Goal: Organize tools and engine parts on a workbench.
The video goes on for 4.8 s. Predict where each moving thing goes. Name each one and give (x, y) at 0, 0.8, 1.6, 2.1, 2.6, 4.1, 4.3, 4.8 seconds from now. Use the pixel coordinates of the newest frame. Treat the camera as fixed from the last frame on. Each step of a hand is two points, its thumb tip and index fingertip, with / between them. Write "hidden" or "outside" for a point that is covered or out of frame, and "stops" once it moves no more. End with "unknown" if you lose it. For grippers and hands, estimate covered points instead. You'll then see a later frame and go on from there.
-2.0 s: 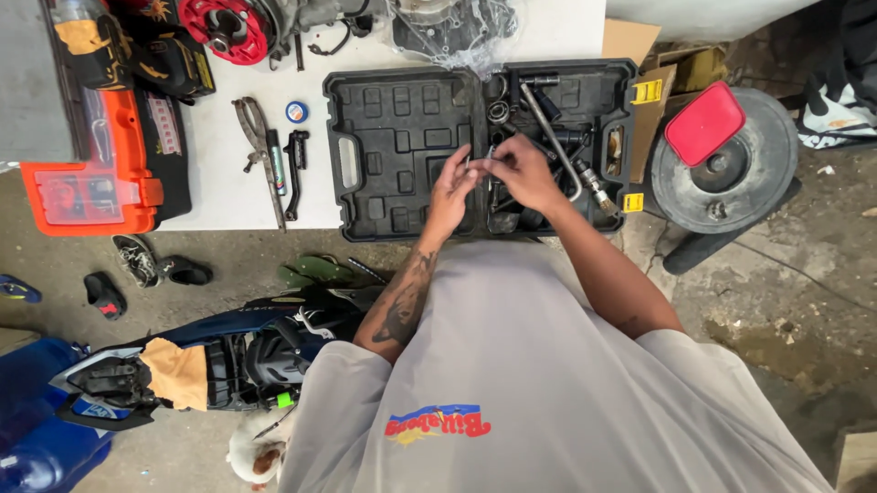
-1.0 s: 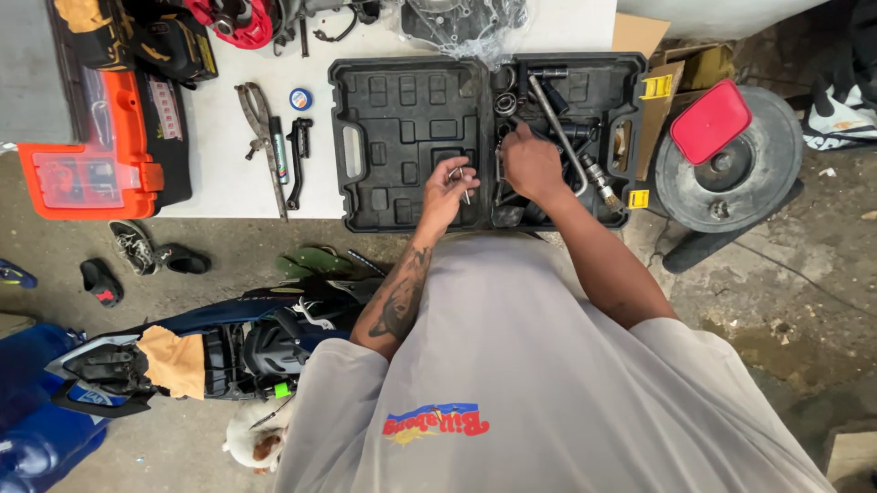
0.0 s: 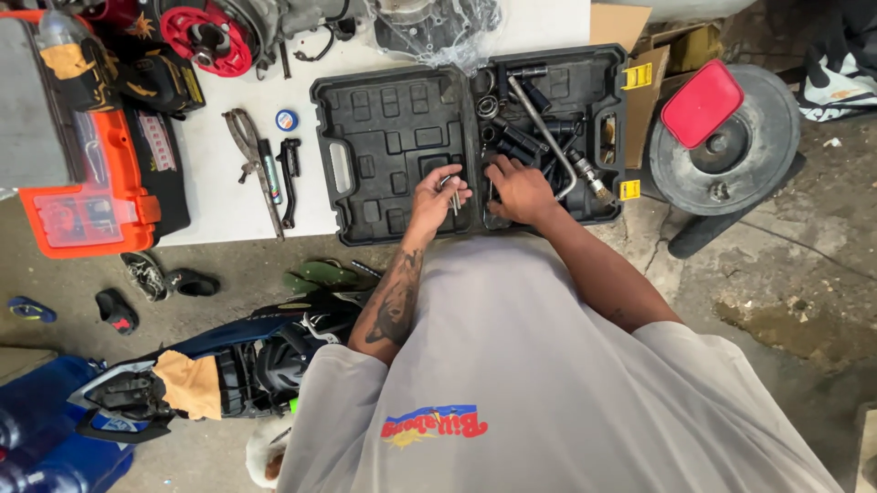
bunch of small hex keys: (451, 193) (456, 196) (453, 199) (465, 198) hidden (434, 185) (428, 192) (432, 193)
small clear plastic bag: (496, 219) (496, 219) (533, 180) (589, 130) stops
left hand: (457, 177)/(460, 168) (460, 180)/(465, 173) (464, 185)/(467, 179) (476, 200)/(478, 190) (476, 196)/(481, 191) (451, 190)/(446, 185) (446, 193)/(442, 191) (445, 192)/(444, 194)
right hand: (493, 208)/(492, 172) (537, 190)/(548, 162) (543, 189)/(541, 168) (506, 211)/(505, 205) (494, 219)/(500, 207) (511, 208)/(511, 204) (499, 213)/(503, 209) (503, 210)/(503, 211)

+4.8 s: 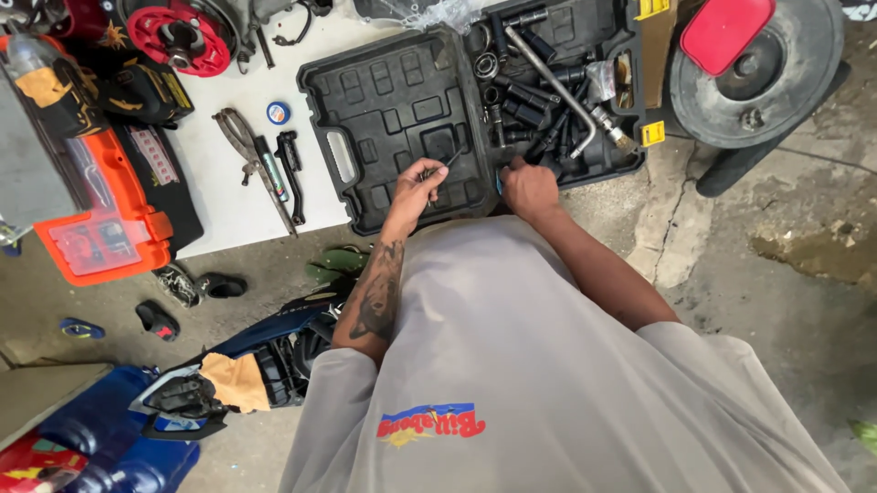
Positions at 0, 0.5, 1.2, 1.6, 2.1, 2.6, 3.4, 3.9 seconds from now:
bunch of small hex keys: (432, 171) (431, 175) (474, 163) (481, 162) (475, 167) (484, 176) (468, 169) (440, 172)
handful of small metal sockets and bits: hidden (503, 176) (532, 146) (544, 141) (548, 149) (554, 161) (536, 139) hidden
left hand: (445, 169)/(445, 172) (444, 171)/(445, 173) (483, 158)/(486, 158) (490, 155)/(494, 156) (479, 150)/(482, 146) (492, 157)/(498, 158) (480, 152)/(486, 141) (455, 164)/(455, 154)
right hand: (509, 182)/(509, 182) (502, 186)/(510, 169) (538, 146)/(535, 129) (549, 147)/(542, 128) (636, 328)/(620, 338) (577, 106)/(538, 118) (538, 93)/(524, 123) (496, 182)/(498, 172)

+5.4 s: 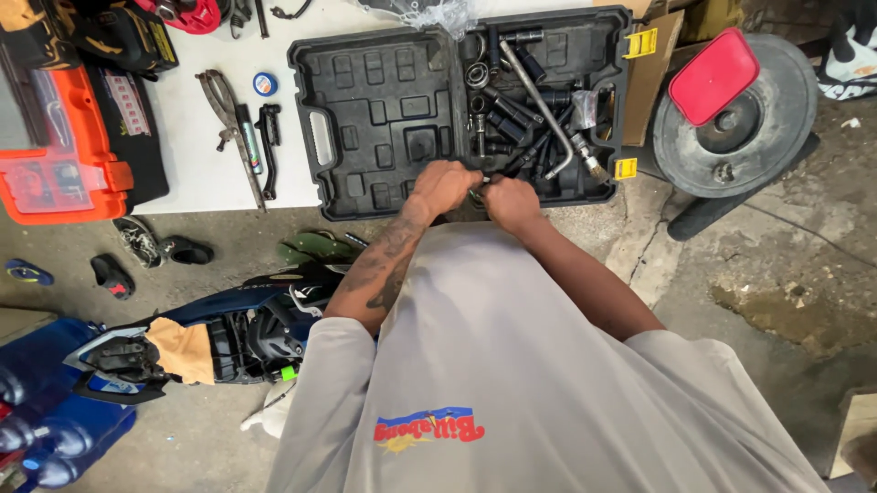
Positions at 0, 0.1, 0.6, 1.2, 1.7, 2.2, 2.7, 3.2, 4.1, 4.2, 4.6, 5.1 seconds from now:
bunch of small hex keys: hidden hidden (447, 171) (484, 192) (469, 166) (530, 163) (554, 191) stops
handful of small metal sockets and bits: hidden hidden hidden hidden hidden (648, 184) (655, 189) (654, 196) (655, 194) (659, 194) (654, 195) (611, 183)
L-shaped steel socket wrench: (540, 100) (540, 100) (540, 100) (540, 100) (540, 100) (540, 100) (540, 100) (568, 107) stops
round steel ball bearing: hidden hidden hidden hidden hidden hidden hidden (508, 35) (545, 65) (538, 70) stops
left hand: (462, 186)/(475, 183) (462, 184)/(475, 178) (452, 175)/(452, 167) (484, 198)/(494, 187) (487, 169)/(494, 156) (544, 164)/(562, 150) (529, 90)/(507, 54) (562, 66)/(543, 35) (562, 87)/(550, 65) (499, 77)/(497, 59) (458, 68)/(472, 47) (461, 109)/(463, 87)
right hand: (490, 195)/(491, 198) (488, 196)/(489, 199) (487, 197)/(490, 200) (534, 182)/(534, 179) (598, 154)/(592, 163) (653, 154)/(639, 173) (651, 156)/(639, 171) (649, 163)/(636, 178) (656, 159)/(640, 173) (658, 159)/(642, 173) (651, 161)/(637, 175) (608, 151)/(600, 165)

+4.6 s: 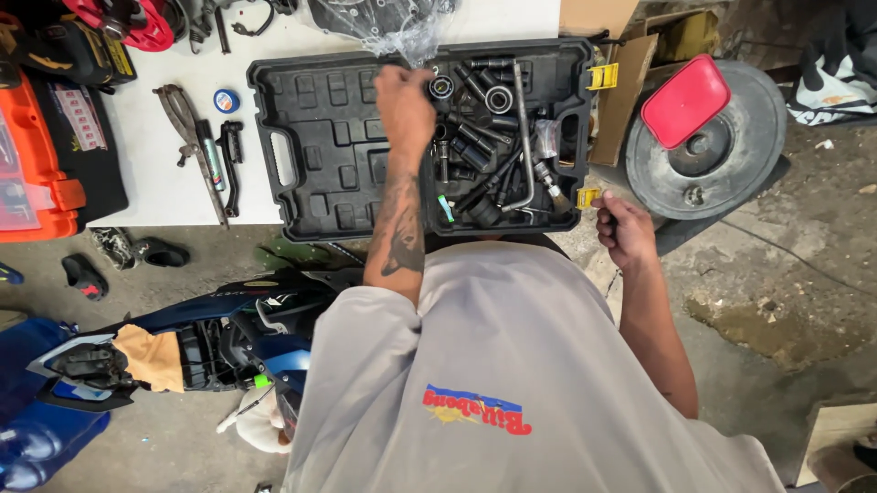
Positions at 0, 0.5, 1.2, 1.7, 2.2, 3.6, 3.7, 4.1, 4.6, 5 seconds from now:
flat gray metal case: outside outside outside outside outside outside outside outside outside (113, 139)
handful of small metal sockets and bits: (611, 226) (567, 213) (545, 226) (539, 235) (512, 247) (365, 168) (374, 174) (349, 205) (341, 207) (390, 190)
left hand: (416, 95)/(430, 76) (419, 137)/(420, 115) (421, 107)/(423, 100) (441, 100)/(434, 98) (440, 107)/(435, 97) outside outside (6, 135)/outside outside (144, 221)/(55, 151)
right hand: (608, 192)/(596, 204) (564, 182)/(557, 195) (538, 194)/(532, 207) (536, 201)/(528, 215) (512, 212)/(504, 224) (352, 134)/(352, 149) (372, 131)/(366, 148) (340, 169)/(341, 182) (327, 172)/(329, 185) (392, 154)/(377, 168)

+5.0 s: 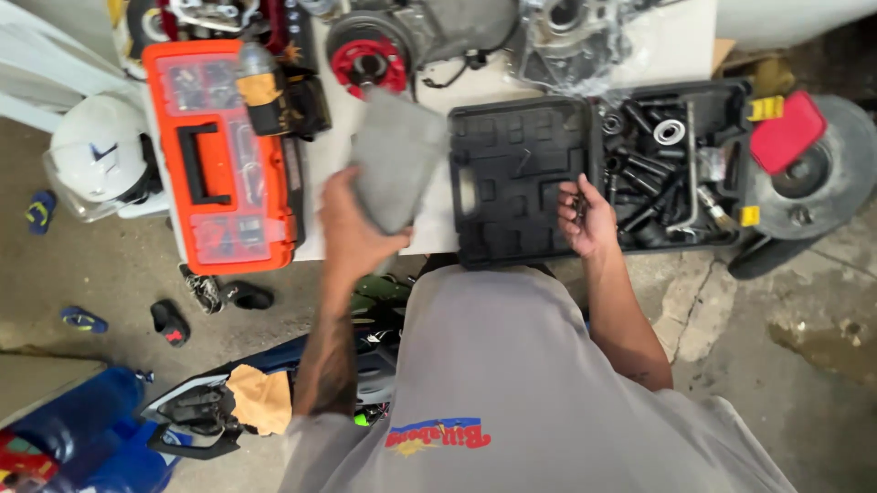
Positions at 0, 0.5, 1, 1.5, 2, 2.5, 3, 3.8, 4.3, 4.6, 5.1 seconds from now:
flat gray metal case: (397, 159) (556, 154) (541, 149) stops
orange and black toolbox: (222, 156) (222, 156) (222, 156) (222, 156) (241, 160) (239, 163) stops
clear plastic toolbox lid: (227, 156) (227, 156) (227, 156) (227, 156) (241, 162) (242, 163) (248, 164) (248, 164) (248, 164) (249, 165) (203, 185)
yellow and black impact driver: (274, 96) (274, 96) (274, 96) (274, 96) (274, 96) (274, 96) (274, 96) (315, 92) (319, 108) stops
handful of small metal sockets and bits: (578, 208) (619, 225) (565, 219) (473, 214) (479, 221) (472, 226) (466, 229) (480, 226) (471, 226) (478, 219) (445, 233)
left hand: (408, 231)/(354, 169) (527, 197)/(557, 138) (387, 184)/(376, 168) (204, 245)/(172, 244) (308, 237)/(281, 213) (300, 231)/(280, 211) (271, 188)/(245, 154) (349, 100)/(285, 53) (277, 72)/(266, 39) (282, 70)/(280, 58) (181, 73)/(144, 32)
right hand: (585, 176)/(566, 188) (637, 192)/(609, 202) (568, 186)/(552, 201) (458, 183)/(453, 201) (466, 191)/(460, 207) (458, 199)/(454, 214) (450, 202)/(446, 218) (472, 195)/(466, 209) (460, 197)/(453, 213) (490, 176)/(457, 205) (433, 210)/(431, 221)

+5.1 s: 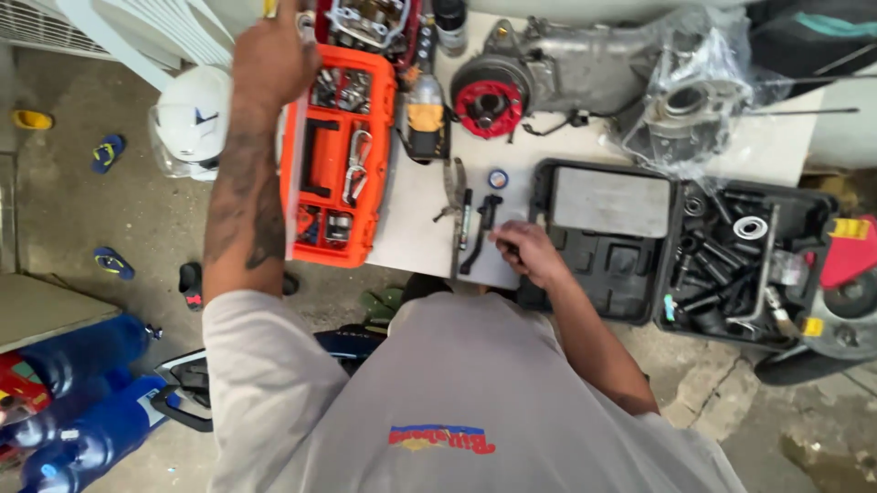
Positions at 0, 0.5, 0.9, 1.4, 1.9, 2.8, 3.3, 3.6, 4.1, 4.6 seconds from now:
clear plastic toolbox lid: (295, 151) (252, 122) stops
handful of small metal sockets and bits: (508, 249) hidden hidden hidden hidden (390, 178) hidden hidden hidden hidden
left hand: (311, 46)/(293, 3) (318, 155)/(325, 157) (312, 147)/(335, 163) (308, 136)/(323, 131) (343, 84)/(332, 67) (344, 67)/(349, 38) (328, 57)/(324, 35) (330, 84)/(330, 63) (339, 84)/(336, 57) (345, 61)/(347, 56)
right hand: (503, 224)/(497, 234) (389, 200)/(390, 214) (306, 165)/(310, 155) (343, 155)/(348, 157) (393, 206)/(390, 215) (406, 146)/(379, 158) (362, 116)/(348, 92) (360, 79)/(350, 60) (386, 72)/(375, 54) (369, 71)/(363, 56)

